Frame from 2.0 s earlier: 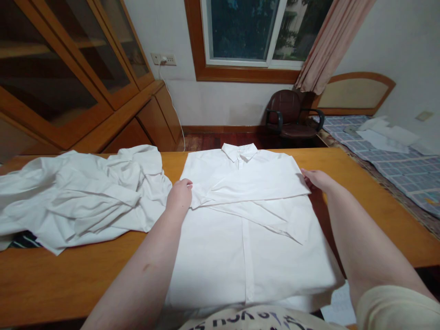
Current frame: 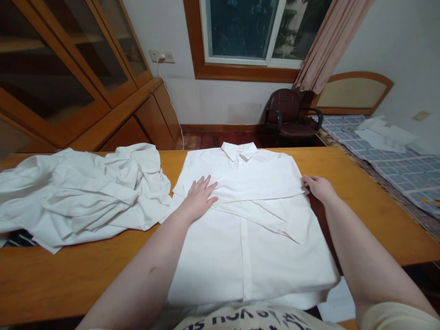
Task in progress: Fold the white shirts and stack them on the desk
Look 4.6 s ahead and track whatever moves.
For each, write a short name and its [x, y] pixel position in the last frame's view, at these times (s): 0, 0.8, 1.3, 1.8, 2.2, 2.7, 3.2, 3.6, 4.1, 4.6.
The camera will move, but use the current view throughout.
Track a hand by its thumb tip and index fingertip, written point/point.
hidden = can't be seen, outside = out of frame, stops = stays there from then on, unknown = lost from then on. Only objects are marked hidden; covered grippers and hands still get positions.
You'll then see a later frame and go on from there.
right hand: [303, 177]/[303, 185] [307, 172]/[310, 173] [240, 186]/[240, 171] [276, 166]/[283, 158] [290, 160]/[290, 156] [258, 181]/[259, 170] [277, 178]/[284, 168] [278, 176]/[287, 168] [270, 185]/[270, 173] [274, 180]/[279, 169]

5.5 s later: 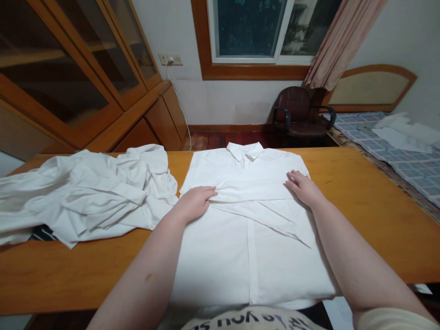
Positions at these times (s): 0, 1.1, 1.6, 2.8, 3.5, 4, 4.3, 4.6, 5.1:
left hand: [205, 200]/[218, 194] [214, 204]/[214, 206] [210, 201]/[217, 200] [210, 209]/[209, 210] [208, 214]/[208, 212] [208, 217]/[208, 211] [206, 217]/[208, 211] [207, 212]/[206, 212] [202, 213]/[203, 212]
right hand: [287, 181]/[286, 174] [279, 204]/[272, 184] [280, 195]/[276, 196] [311, 182]/[311, 187] [310, 182]/[312, 187] [308, 184]/[315, 191] [310, 184]/[317, 191] [311, 195]/[316, 194] [313, 191]/[318, 196]

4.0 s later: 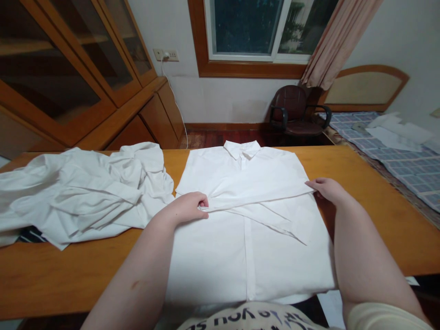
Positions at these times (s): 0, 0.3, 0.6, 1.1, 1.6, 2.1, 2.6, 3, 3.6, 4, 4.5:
left hand: [205, 215]/[205, 209] [203, 216]/[205, 210] [204, 211]/[203, 210] [199, 212]/[200, 211] [200, 211]/[201, 211] [199, 211]/[200, 210] [194, 212]/[198, 210] [198, 212]/[198, 210] [198, 212]/[198, 210] [206, 213]/[200, 212] [208, 209]/[198, 212]
right hand: [304, 182]/[311, 189] [306, 182]/[313, 189] [307, 193]/[312, 192] [309, 189]/[314, 194] unknown

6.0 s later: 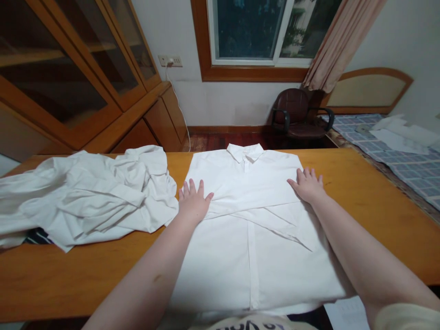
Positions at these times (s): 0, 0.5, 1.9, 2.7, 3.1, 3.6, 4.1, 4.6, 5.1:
white collared shirt: [251, 222] [251, 222] [249, 218] [251, 233] [248, 227] stops
left hand: [212, 192]/[202, 180] [238, 191]/[236, 177] [197, 156]/[196, 155] [189, 203]/[203, 188] [190, 187]/[202, 176] [191, 183]/[201, 175] [179, 180]/[188, 173] [186, 195]/[191, 189] [189, 179]/[185, 183]
right hand: [287, 178]/[296, 167] [257, 179]/[260, 166] [289, 152]/[291, 150] [301, 202]/[297, 202] [289, 181]/[289, 182] [289, 175]/[286, 174] [307, 175]/[302, 166] [306, 188]/[299, 181] [302, 174]/[302, 177]

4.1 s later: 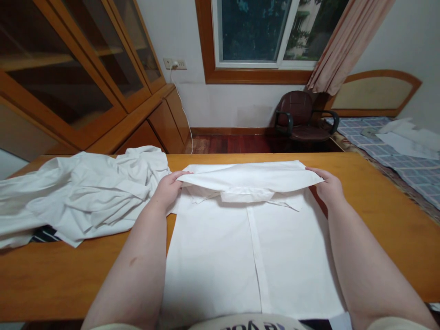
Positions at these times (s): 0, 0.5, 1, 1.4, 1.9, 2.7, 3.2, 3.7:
left hand: [182, 182]/[191, 175] [188, 198]/[193, 192] [192, 181]/[187, 185] [190, 186]/[179, 167] [190, 175]/[180, 164] [184, 178]/[186, 173] [191, 186]/[188, 186] [194, 181]/[190, 179]
right hand: [312, 179]/[306, 170] [310, 193]/[303, 185] [306, 179]/[306, 181] [307, 182]/[309, 183] [302, 181]/[304, 185] [304, 182]/[306, 187] [303, 183]/[303, 188] [302, 178]/[303, 182]

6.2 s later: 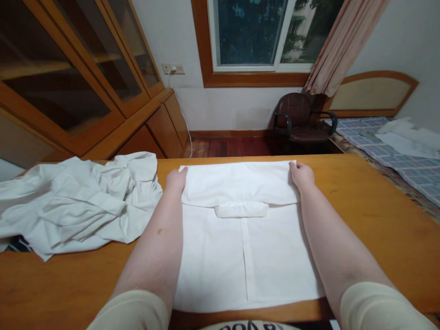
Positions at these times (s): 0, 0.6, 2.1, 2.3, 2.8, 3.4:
right hand: [290, 162]/[290, 170] [291, 164]/[292, 162] [250, 181]/[251, 168] [257, 176]/[262, 165] [269, 170]/[282, 162] [239, 190]/[238, 175]

